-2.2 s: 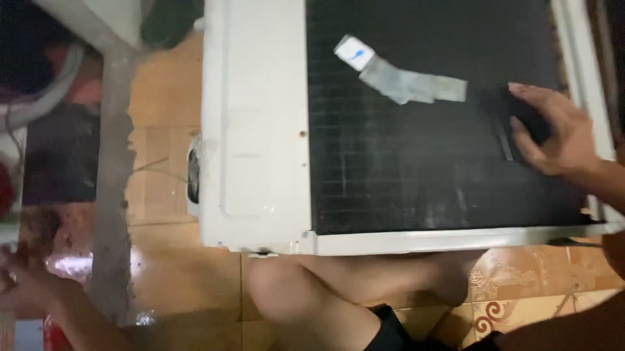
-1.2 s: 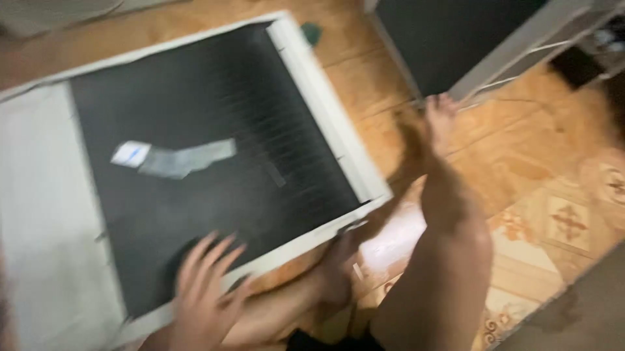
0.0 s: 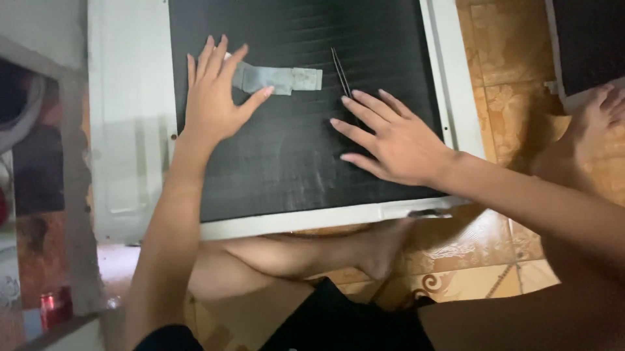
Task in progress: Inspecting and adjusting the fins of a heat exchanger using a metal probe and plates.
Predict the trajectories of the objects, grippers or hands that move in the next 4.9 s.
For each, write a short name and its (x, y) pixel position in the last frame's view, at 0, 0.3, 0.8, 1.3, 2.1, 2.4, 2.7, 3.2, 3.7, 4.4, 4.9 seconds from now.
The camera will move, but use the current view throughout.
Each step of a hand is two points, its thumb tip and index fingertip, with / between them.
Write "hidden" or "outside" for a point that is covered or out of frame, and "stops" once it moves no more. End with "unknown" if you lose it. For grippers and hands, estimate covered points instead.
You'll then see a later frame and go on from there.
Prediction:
metal plate with white and blue sticker: (244, 75) (243, 76) (237, 79) (237, 80) (243, 83) (241, 78) (237, 76) (233, 79) (217, 62) (233, 78) (259, 85)
plain gray metal plate: (288, 79) (288, 79) (286, 76) (287, 85) (308, 50) (353, 46) (346, 55) (336, 52) (345, 43) (340, 65) (340, 69)
thin metal tweezers: (343, 80) (357, 43) (394, 12) stops
left hand: (269, 92)/(244, 49) (261, 88)/(241, 55) (236, 90)/(225, 58) (243, 100)/(221, 70) (240, 103)/(216, 84) (235, 91)/(212, 90) (246, 98)/(216, 78) (242, 102)/(217, 104) (222, 62)/(204, 61) (229, 68)/(211, 50) (250, 74)/(244, 66)
right hand: (350, 156)/(341, 117) (364, 96)/(351, 75) (313, 99)/(314, 75) (322, 104)/(327, 84) (334, 55)/(335, 50) (363, 25)/(370, 17) (344, 44)/(350, 35) (339, 71)/(358, 70) (342, 64)/(355, 62) (326, 65)/(338, 63) (314, 78)/(323, 59)

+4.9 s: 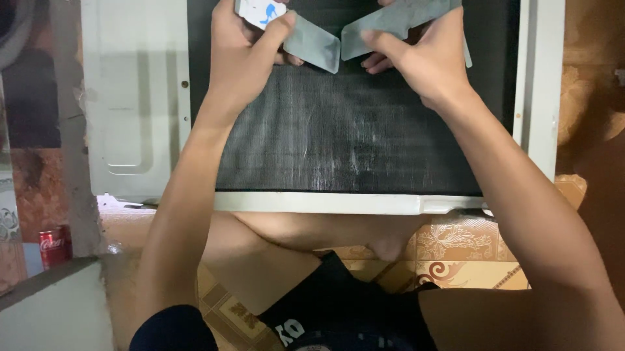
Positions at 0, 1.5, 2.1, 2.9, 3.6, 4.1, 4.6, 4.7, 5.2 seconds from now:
plain gray metal plate: (398, 22) (395, 44) (397, 32) stops
left hand: (287, 15)/(280, 2) (304, 27)/(295, 10) (303, 30)/(303, 18) (302, 32)/(307, 20) (305, 32)/(312, 21) (300, 29)/(305, 15) (303, 28)/(310, 18) stops
right hand: (369, 32)/(385, 5) (373, 51)/(385, 23) (372, 40)/(377, 19) (373, 41)/(370, 18) stops

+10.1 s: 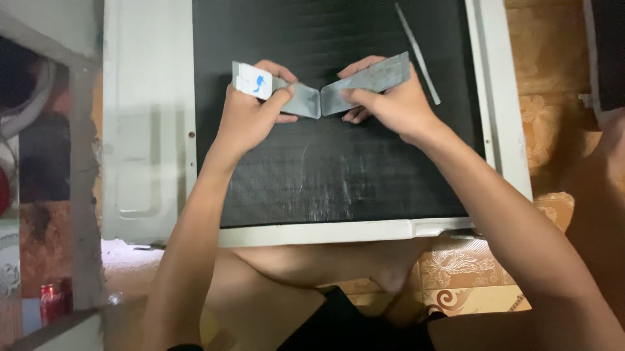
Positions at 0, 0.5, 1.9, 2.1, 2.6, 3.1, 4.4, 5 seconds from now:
left hand: (292, 88)/(293, 84) (292, 87)/(293, 83) (291, 85)/(292, 81) (289, 85)/(293, 80) (290, 87)/(293, 79) (289, 88)/(293, 80) (308, 120)/(293, 83) (306, 118)/(291, 79)
right hand: (346, 93)/(343, 78) (344, 92)/(342, 76) (344, 93)/(341, 80) (343, 94)/(340, 81) (351, 84)/(347, 71) (343, 102)/(342, 70) (347, 118)/(349, 81) (346, 112)/(341, 79)

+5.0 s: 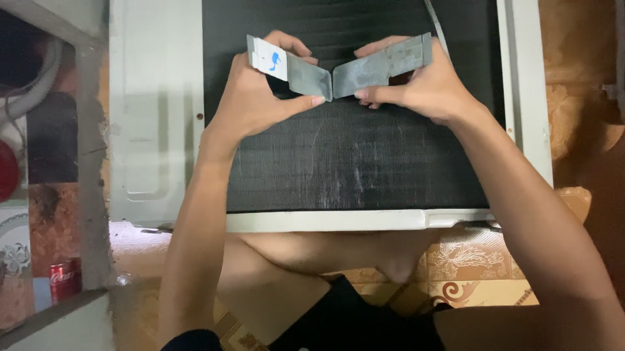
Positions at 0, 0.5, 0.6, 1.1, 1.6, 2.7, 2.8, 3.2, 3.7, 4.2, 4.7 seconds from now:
metal plate with white and blue sticker: (289, 70) (289, 68) (289, 68) (287, 67) (286, 67) (282, 65) (292, 76) (291, 75) (288, 71) (284, 51) (285, 38)
plain gray metal plate: (383, 66) (381, 66) (380, 66) (380, 66) (382, 65) (404, 51) (384, 68) (391, 67) (401, 59) (429, 24) (409, 37)
left hand: (318, 100)/(305, 57) (319, 101)/(306, 50) (318, 101)/(307, 50) (317, 100)/(306, 51) (315, 100)/(305, 51) (317, 103)/(303, 62) (320, 109)/(309, 71) (318, 107)/(307, 71) (318, 102)/(304, 66) (319, 78)/(297, 34) (290, 52)/(269, 30)
right hand: (362, 95)/(358, 59) (362, 94)/(365, 56) (362, 93)/(365, 58) (360, 95)/(363, 59) (363, 94)/(368, 61) (383, 82)/(391, 45) (369, 97)/(374, 62) (377, 98)/(381, 61) (383, 85)/(386, 51) (409, 45)/(414, 26) (430, 21)/(426, 27)

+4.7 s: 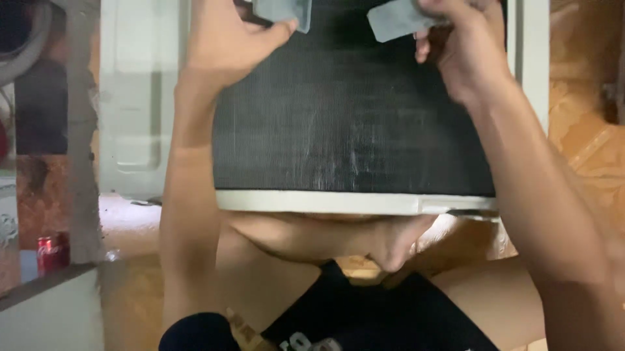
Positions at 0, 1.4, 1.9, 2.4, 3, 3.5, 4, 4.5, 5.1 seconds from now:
metal plate with white and blue sticker: (281, 10) (302, 28) (308, 34) (307, 36) (305, 34) (304, 34) (304, 33) (296, 36) (296, 36)
plain gray metal plate: (410, 16) (393, 23) (388, 28) (387, 31) (388, 30) (388, 30) (385, 31) (390, 33) (390, 33)
left hand: (286, 25)/(265, 0) (313, 40)/(311, 23) (318, 49)/(315, 36) (316, 49)/(315, 34) (315, 49)/(311, 35) (315, 49)/(311, 35) (313, 48)/(310, 36) (312, 50)/(300, 40) (311, 50)/(300, 40)
right hand: outside/(427, 6) (385, 33)/(390, 52) (382, 40)/(389, 58) (378, 43)/(386, 57) (380, 44)/(395, 61) (381, 43)/(398, 61) (379, 45)/(391, 63) stops

